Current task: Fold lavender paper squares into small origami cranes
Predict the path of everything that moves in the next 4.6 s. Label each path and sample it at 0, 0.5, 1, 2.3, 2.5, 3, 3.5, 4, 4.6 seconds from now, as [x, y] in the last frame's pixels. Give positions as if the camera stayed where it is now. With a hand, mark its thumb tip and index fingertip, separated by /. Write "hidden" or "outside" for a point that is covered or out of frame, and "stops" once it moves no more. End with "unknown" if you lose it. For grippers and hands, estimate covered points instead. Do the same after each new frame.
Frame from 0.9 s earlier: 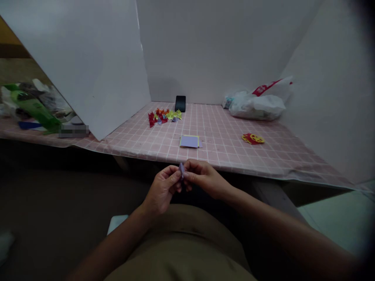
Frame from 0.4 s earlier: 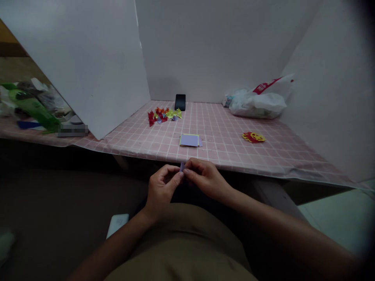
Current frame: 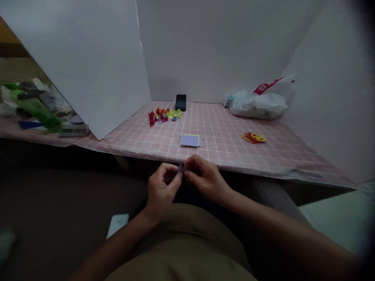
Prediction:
small folded lavender paper: [181, 169] [180, 168] [181, 170] [182, 169] [183, 170] [183, 172] [183, 177] [183, 178] [184, 180]
left hand: [181, 173]/[179, 173] [179, 169]/[180, 170] [183, 172]/[183, 173] [179, 174]/[179, 176] [179, 173]/[180, 175] [181, 175]/[181, 178] [178, 179]/[181, 181] [180, 180]/[182, 184] [180, 182]/[182, 187]

